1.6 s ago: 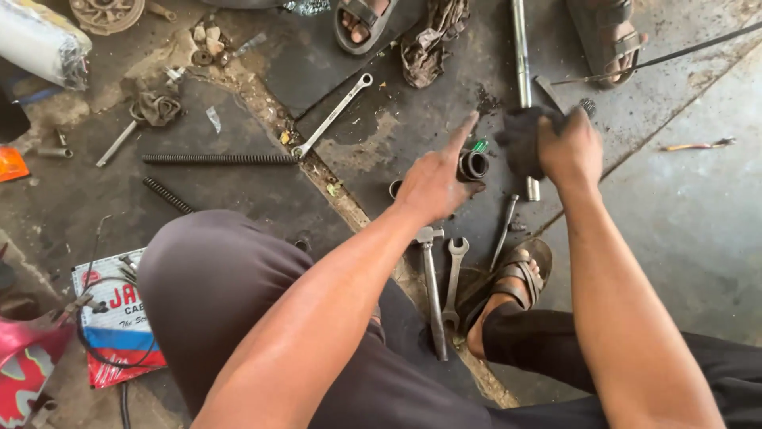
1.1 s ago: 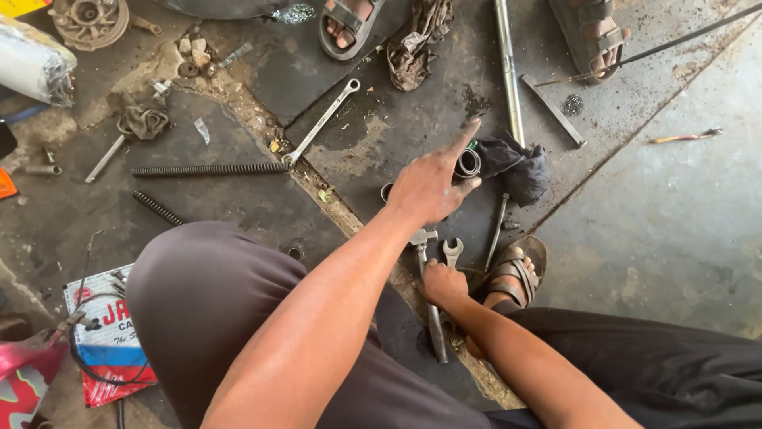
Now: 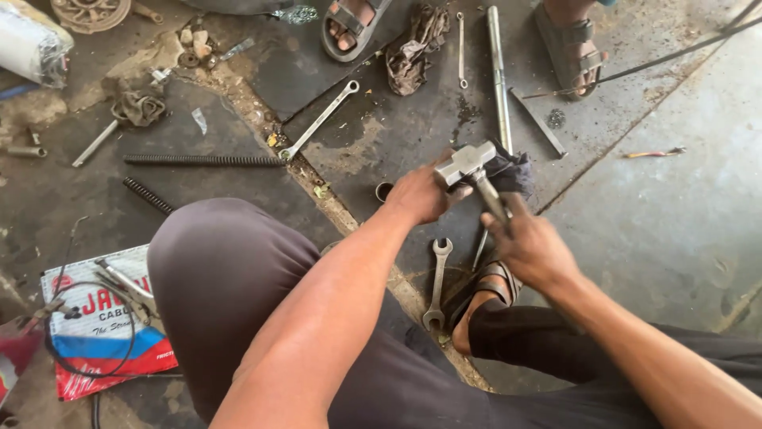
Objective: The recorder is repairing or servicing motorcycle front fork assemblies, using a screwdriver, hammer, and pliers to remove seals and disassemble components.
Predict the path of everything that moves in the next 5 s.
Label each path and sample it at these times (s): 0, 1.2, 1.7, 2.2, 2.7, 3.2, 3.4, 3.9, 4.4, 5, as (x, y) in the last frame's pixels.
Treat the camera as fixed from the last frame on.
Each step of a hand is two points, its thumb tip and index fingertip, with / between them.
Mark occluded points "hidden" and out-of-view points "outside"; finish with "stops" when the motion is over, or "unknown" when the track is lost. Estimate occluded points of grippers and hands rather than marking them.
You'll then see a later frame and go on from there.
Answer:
steel hammer: (491, 200) (535, 179) (520, 184) (520, 183) (456, 229) (460, 229) (460, 229) (460, 229) (460, 229) (484, 225)
motorcycle fork outer tube: (452, 185) (460, 169) (462, 172) (465, 172) (456, 181) (458, 183) (463, 180) (460, 173) (458, 172) (455, 180)
small dark seal ring: hidden hidden hidden hidden hidden (429, 248) (437, 232) (469, 169) (468, 167) (468, 177)
left hand: (470, 188)/(455, 148) (472, 188)/(455, 152) (472, 189)/(456, 153) (474, 197)/(458, 160) (455, 205)/(456, 156) (456, 203)/(458, 168) (450, 194)/(461, 166) (459, 194)/(463, 161) (468, 193)/(462, 158) (459, 202)/(460, 166)
right hand: (490, 216)/(505, 201) (517, 194)/(534, 181) (505, 202)/(516, 192) (505, 177)/(521, 170) (449, 242)/(456, 219) (429, 261)/(430, 246) (488, 219)/(498, 202) (468, 191)/(484, 135) (478, 189)/(497, 137) (474, 220)/(489, 224)

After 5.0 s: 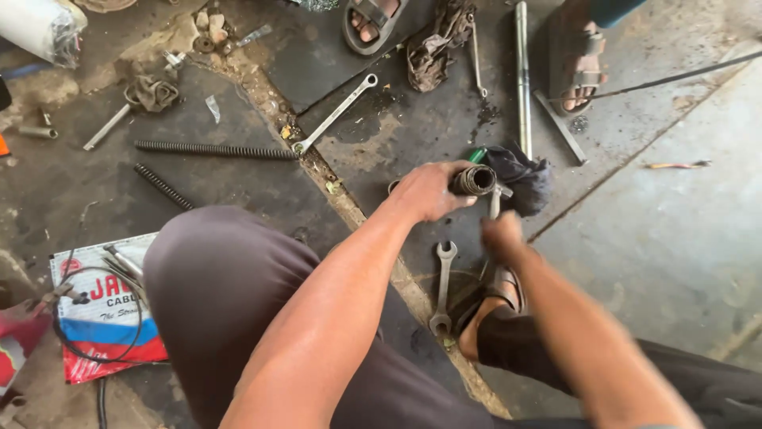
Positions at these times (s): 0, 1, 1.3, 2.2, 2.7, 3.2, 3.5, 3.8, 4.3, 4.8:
steel hammer: (494, 226) (503, 205) (670, 171) (447, 256) (437, 259) (437, 259) (437, 259) (437, 259) (490, 236) (535, 222)
motorcycle fork outer tube: (469, 181) (460, 164) (471, 167) (461, 166) (464, 166) stops
left hand: (472, 206)/(475, 167) (474, 186)/(465, 157) (470, 189)/(470, 152) (463, 182)/(460, 144) (473, 189)/(469, 151) (480, 184)/(472, 138) (484, 186)/(474, 147) (479, 184)/(472, 149) stops
right hand: (483, 220)/(499, 224) (491, 222)/(510, 228) (595, 196)/(608, 200) (464, 227)/(478, 237) (497, 177)/(500, 182) (498, 165)/(501, 149) (490, 181)/(486, 151) (460, 233)/(466, 231) (478, 239)/(485, 242) (513, 229)/(527, 223)

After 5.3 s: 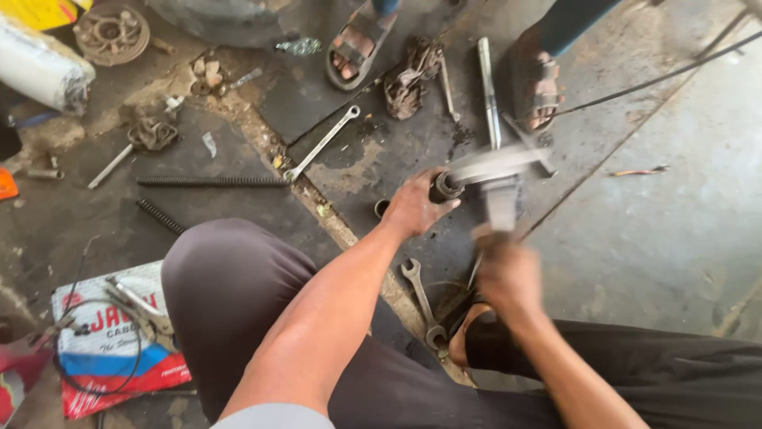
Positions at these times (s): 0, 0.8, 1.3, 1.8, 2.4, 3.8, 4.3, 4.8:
steel hammer: (502, 220) (501, 201) (477, 194) (480, 193) (490, 205) (568, 177) (475, 196) (491, 199)
left hand: (456, 207)/(448, 174) (445, 206)/(443, 178) (445, 208)/(441, 182) (457, 210)/(450, 175) (457, 207)/(452, 169) (451, 200)/(431, 168) (451, 205)/(439, 174) (448, 201)/(441, 171)
right hand: (478, 242)/(493, 241) (483, 212)/(492, 219) (450, 203)/(469, 213) (467, 198)/(478, 202) (480, 211)/(491, 224) (566, 206)/(547, 229) (472, 223)/(495, 224) (488, 212)/(506, 221)

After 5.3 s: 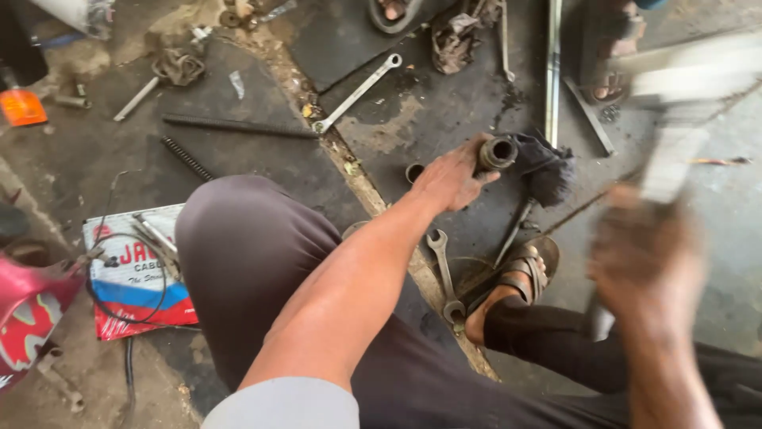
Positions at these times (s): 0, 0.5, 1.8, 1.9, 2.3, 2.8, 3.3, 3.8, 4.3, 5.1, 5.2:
steel hammer: (662, 173) (598, 156) (510, 189) (514, 194) (515, 191) (512, 185) (508, 190) (528, 186) (535, 163) (505, 194) (512, 188)
motorcycle fork outer tube: (495, 154) (485, 150) (467, 163) (473, 174) (471, 162) (473, 162) (477, 172) (487, 172) (483, 163) (461, 162) (469, 169)
left hand: (491, 174)/(486, 140) (483, 176)/(477, 141) (476, 171)/(473, 137) (484, 174)/(483, 134) (485, 169)/(476, 136) (489, 164)/(483, 124) (490, 173)/(485, 133) (488, 182)/(487, 146) (489, 183)/(485, 155) (479, 173)/(474, 141) (475, 174)/(471, 139)
right hand: (651, 199)/(618, 213) (571, 184)/(582, 192) (515, 206)/(536, 197) (507, 205)/(534, 207) (516, 204)/(533, 209) (508, 201)/(532, 207) (506, 198)/(527, 207) (525, 199)/(539, 207) (518, 186)/(535, 195) (505, 209)/(517, 217) (510, 204)/(521, 209)

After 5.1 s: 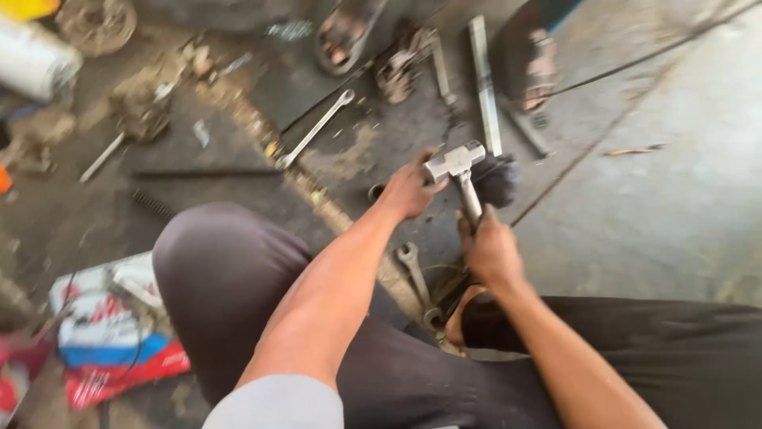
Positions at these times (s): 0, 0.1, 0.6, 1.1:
steel hammer: (470, 203) (474, 197) (466, 201) (497, 185)
right hand: (472, 217)/(484, 223) (474, 212)/(486, 215) (465, 212)/(481, 218) (484, 198)/(492, 215)

